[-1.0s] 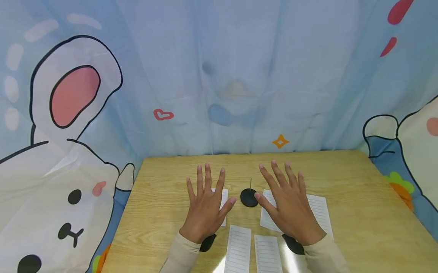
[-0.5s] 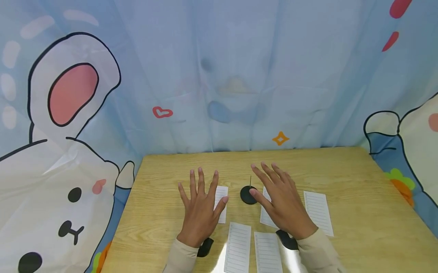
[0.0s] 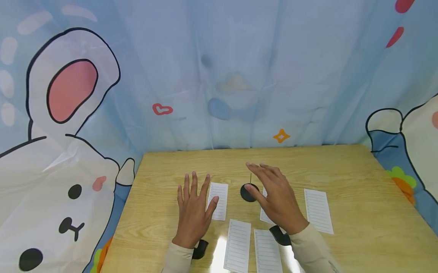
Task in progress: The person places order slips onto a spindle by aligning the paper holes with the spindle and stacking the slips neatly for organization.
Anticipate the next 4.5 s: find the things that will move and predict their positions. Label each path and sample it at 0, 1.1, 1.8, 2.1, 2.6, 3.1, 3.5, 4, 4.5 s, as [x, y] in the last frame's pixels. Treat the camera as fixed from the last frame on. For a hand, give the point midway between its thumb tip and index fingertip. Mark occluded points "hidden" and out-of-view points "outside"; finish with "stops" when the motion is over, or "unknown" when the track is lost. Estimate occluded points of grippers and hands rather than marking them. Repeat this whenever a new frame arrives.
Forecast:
left hand: [226, 184] [221, 198] [221, 202] [220, 204] [220, 205] [220, 207] stops
right hand: [258, 175] [237, 179] [231, 183] [231, 182] [230, 183] [232, 184] stops

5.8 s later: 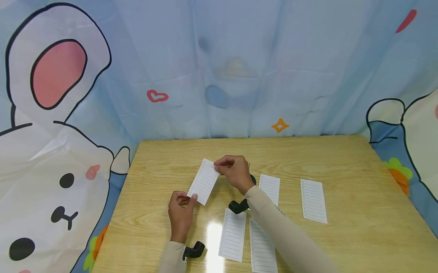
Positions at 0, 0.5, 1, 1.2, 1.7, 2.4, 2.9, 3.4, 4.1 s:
white lined order slip: [203, 182] [202, 178] [204, 176] [207, 175] [216, 174] [230, 169] [235, 169] [236, 172] [237, 175]
left hand: [205, 194] [203, 189] [203, 183] [206, 181] [212, 178] [225, 170] [231, 167] [232, 169] [232, 172]
right hand: [227, 165] [228, 163] [231, 163] [234, 163] [241, 160] [256, 154] [262, 155] [264, 159] [265, 162]

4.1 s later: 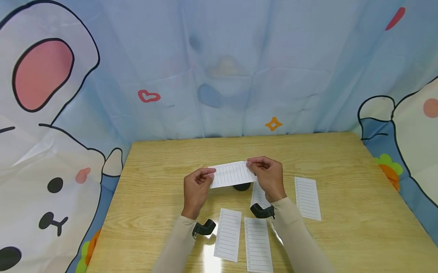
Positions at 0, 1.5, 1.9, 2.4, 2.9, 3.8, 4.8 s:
white lined order slip: [231, 174] [231, 182] [231, 184] [231, 186] stops
left hand: [227, 172] [227, 179] [228, 180] [228, 182] [228, 183] [229, 188] [229, 194]
right hand: [259, 161] [257, 169] [257, 172] [256, 175] [255, 176] [256, 177] [250, 181]

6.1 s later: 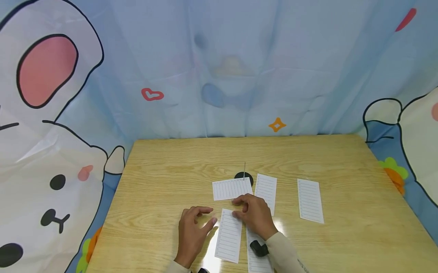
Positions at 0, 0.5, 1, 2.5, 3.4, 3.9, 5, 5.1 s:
white lined order slip: [229, 236] [229, 236] [229, 235] [230, 237] [228, 227] [223, 220] [221, 214] [221, 213]
left hand: [227, 212] [227, 221] [233, 232] [232, 235] [226, 225] [223, 221] [215, 211] [215, 210]

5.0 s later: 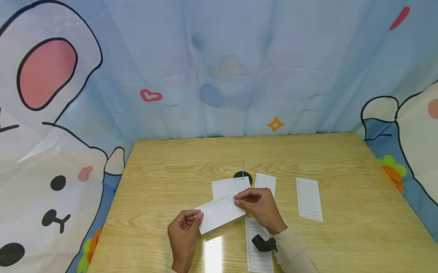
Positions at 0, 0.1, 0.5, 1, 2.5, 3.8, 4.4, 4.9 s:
white lined order slip: [220, 213] [220, 212] [221, 208] [224, 201] [232, 177] [232, 173] stops
left hand: [214, 210] [214, 209] [215, 206] [219, 198] [227, 175] [228, 170] stops
right hand: [246, 198] [247, 197] [248, 194] [252, 185] [260, 164] [259, 159] stops

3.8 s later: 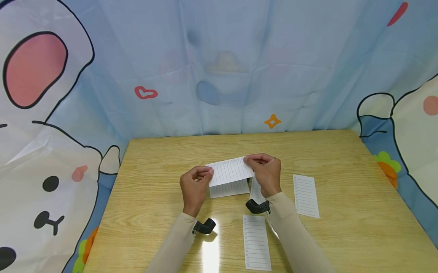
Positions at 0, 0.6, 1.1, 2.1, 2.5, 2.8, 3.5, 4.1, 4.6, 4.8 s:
white lined order slip: [229, 171] [229, 171] [229, 171] [230, 178] [229, 180] [229, 183] stops
left hand: [225, 168] [225, 168] [225, 170] [226, 175] [226, 177] [227, 179] [226, 182] stops
right hand: [256, 157] [257, 157] [256, 158] [255, 165] [255, 168] [254, 170] [254, 173] stops

